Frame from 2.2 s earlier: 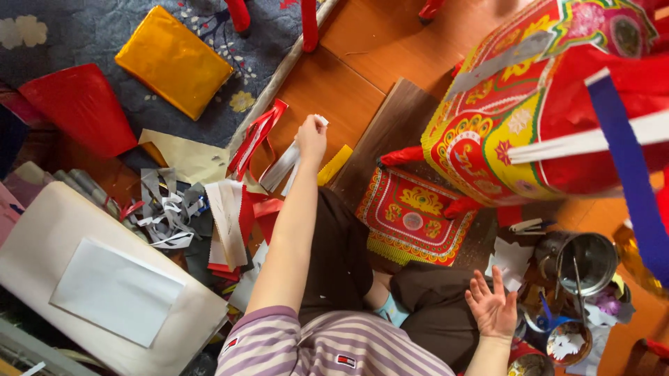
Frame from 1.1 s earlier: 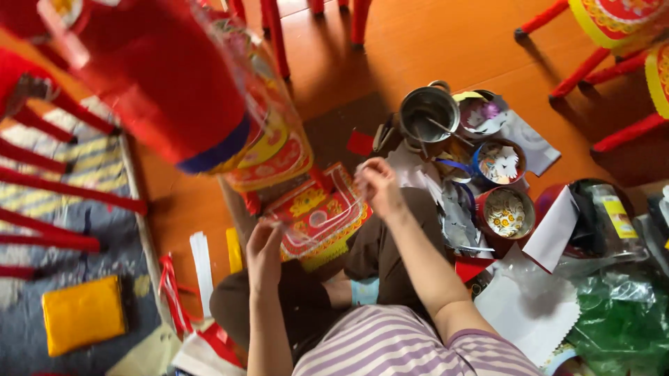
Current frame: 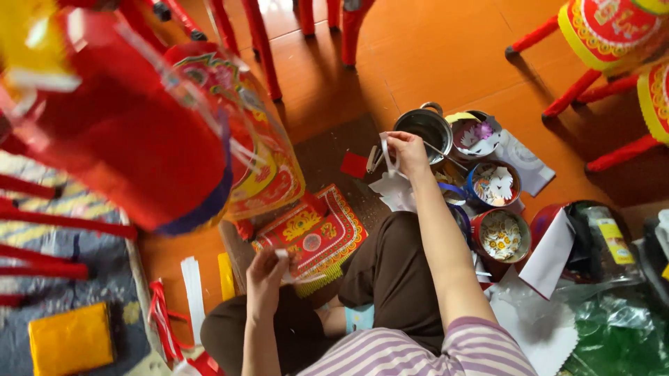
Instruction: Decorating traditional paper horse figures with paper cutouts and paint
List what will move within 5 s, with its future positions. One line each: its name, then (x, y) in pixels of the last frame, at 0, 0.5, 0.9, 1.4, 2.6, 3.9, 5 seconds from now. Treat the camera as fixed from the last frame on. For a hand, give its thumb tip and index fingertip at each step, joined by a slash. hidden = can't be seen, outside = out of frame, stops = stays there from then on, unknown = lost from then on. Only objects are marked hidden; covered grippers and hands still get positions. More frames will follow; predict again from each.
white fringed paper strip: (286, 266) (276, 294) (263, 320) (263, 314) hidden (191, 285) (204, 235)
white fringed paper strip: (388, 155) (304, 249) (271, 245) (280, 252) (247, 222) (244, 221) (243, 214)
left hand: (286, 256)/(285, 255) (286, 270)/(281, 252) (273, 276)/(270, 260) (273, 280)/(270, 263) (149, 229)/(119, 223) (148, 268)/(112, 248) (213, 268)/(197, 261)
right hand: (385, 138)/(382, 134) (286, 256)/(275, 257) (269, 282)/(260, 284) (275, 280)/(264, 280) (204, 205)/(193, 198) (231, 216)/(195, 215) (372, 209)/(372, 203)

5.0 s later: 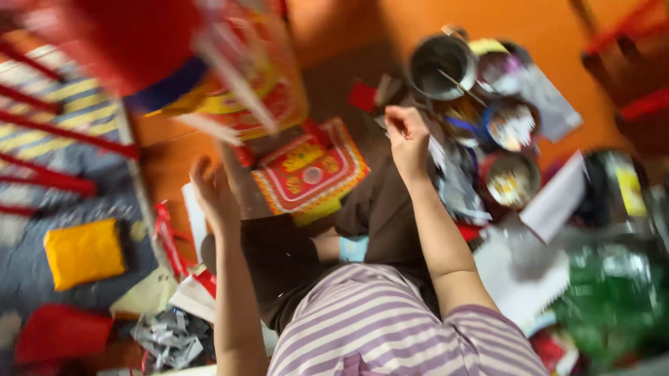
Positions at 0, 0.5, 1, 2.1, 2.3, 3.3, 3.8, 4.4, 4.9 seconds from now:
small paper flower cutout: hidden hidden hidden (414, 197) (401, 196) (364, 201) (360, 204) (349, 199) (330, 194)
small paper flower cutout: hidden hidden hidden hidden hidden hidden (504, 179) (458, 112) (422, 64)
left hand: (217, 169)/(201, 160) (315, 199)/(317, 193) (321, 199)/(322, 193) (413, 198)/(418, 193) (398, 197)/(401, 193) (366, 202)/(366, 199) (361, 202)/(361, 199) (351, 202)/(351, 196) (329, 194)/(329, 192)
right hand: (387, 117)/(387, 109) (507, 188)/(506, 190) (515, 170)/(510, 174) (415, 197)/(410, 195) (482, 169)/(482, 168) (501, 177)/(502, 180) (500, 180)/(499, 180) (460, 111)/(461, 104) (421, 67)/(417, 67)

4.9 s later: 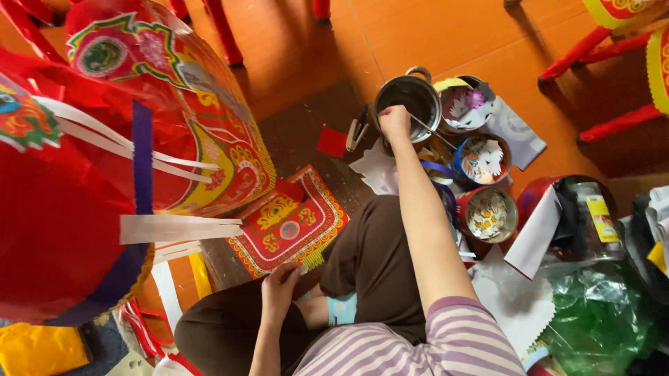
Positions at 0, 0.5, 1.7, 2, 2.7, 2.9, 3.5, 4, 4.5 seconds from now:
small paper flower cutout: (302, 269) (289, 270) (237, 282) (236, 281) outside (4, 316) hidden hidden hidden
small paper flower cutout: (383, 113) (362, 128) (272, 222) (266, 234) (205, 110) (196, 128) (191, 137) hidden hidden
left hand: (301, 270)/(301, 267) (285, 272)/(284, 264) (234, 291)/(230, 276) (236, 291)/(232, 274) outside (28, 330)/outside (31, 372)/outside (64, 326)/(22, 343) (298, 281)/(300, 276)
right hand: (382, 117)/(378, 115) (365, 141)/(359, 134) (251, 293)/(238, 298) (237, 312)/(224, 316) (156, 260)/(141, 256) (134, 288)/(111, 299) (126, 299)/(98, 310) (245, 297)/(240, 268) (468, 231)/(467, 230)

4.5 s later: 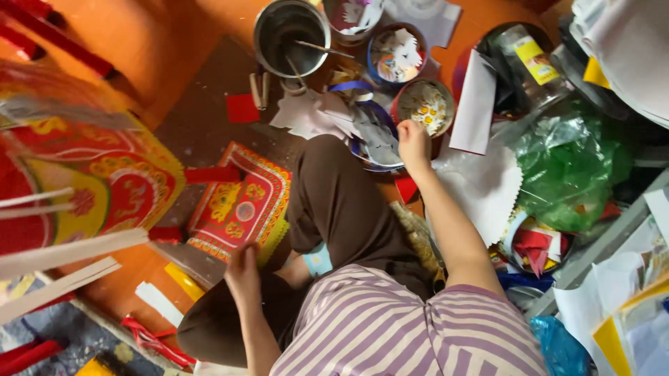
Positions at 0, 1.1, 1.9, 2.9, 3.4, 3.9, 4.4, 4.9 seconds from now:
black-and-white paper eye: hidden hidden hidden hidden (318, 193) (326, 192) (333, 188) (330, 180)
black-and-white paper eye: hidden hidden hidden (332, 144) (326, 170) (336, 184) (338, 180) (341, 175)
left hand: (250, 248)/(250, 242) (357, 186)/(360, 165) (356, 183)/(360, 165) (332, 171)/(333, 158) (320, 194)/(320, 193) (326, 194)/(325, 191) (331, 190)/(327, 191) (325, 184)/(323, 183)
right hand: (401, 128)/(399, 127) (389, 63)/(384, 58) (379, 54)/(378, 37) (338, 148)/(341, 143) (328, 174)/(332, 168) (340, 181)/(341, 177) stops

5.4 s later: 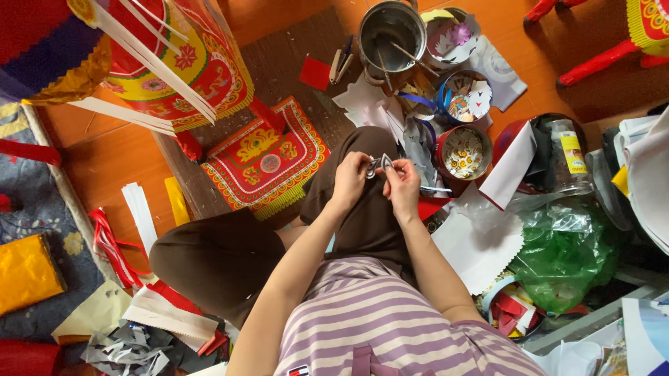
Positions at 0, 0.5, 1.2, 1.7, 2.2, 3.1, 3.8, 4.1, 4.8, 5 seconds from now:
black-and-white paper eye: (373, 164) (340, 151) (32, 129) outside outside outside outside outside outside outside
black-and-white paper eye: (386, 162) (373, 156) (297, 118) (232, 60) outside outside outside outside outside outside
left hand: (368, 164)/(369, 161) (336, 155)/(336, 144) (9, 150)/outside outside outside outside outside outside outside outside
right hand: (387, 166)/(389, 164) (373, 162)/(375, 153) (291, 129)/(283, 120) (214, 78)/(196, 73) outside outside outside outside outside outside

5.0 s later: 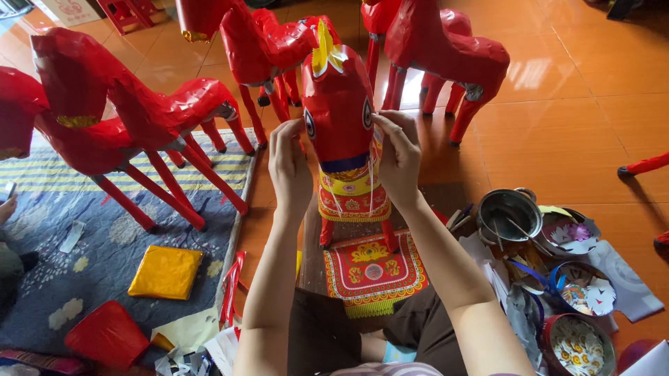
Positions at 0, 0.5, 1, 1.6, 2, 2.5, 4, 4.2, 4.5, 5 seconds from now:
long thin glue brush: (489, 229) (489, 229) (487, 229) (485, 230) (483, 224) (389, 120) (417, 90) (413, 105) (510, 150) (518, 236)
left hand: (290, 139)/(300, 120) (293, 184)/(303, 168) (307, 152)/(315, 131) (281, 138)/(291, 122) (292, 203)/(293, 198) (344, 209)/(350, 188) (353, 223)/(357, 201) (350, 229)/(355, 209) (335, 252)/(337, 236) (342, 269)/(345, 262)
right hand: (388, 128)/(372, 113) (408, 163)/(401, 156) (488, 226)/(501, 221) (488, 237)/(493, 236) (488, 238)/(482, 237) (436, 137)/(429, 128) (456, 88)/(442, 85) (459, 119)/(445, 111) (519, 188)/(516, 179) (516, 241)/(517, 231)

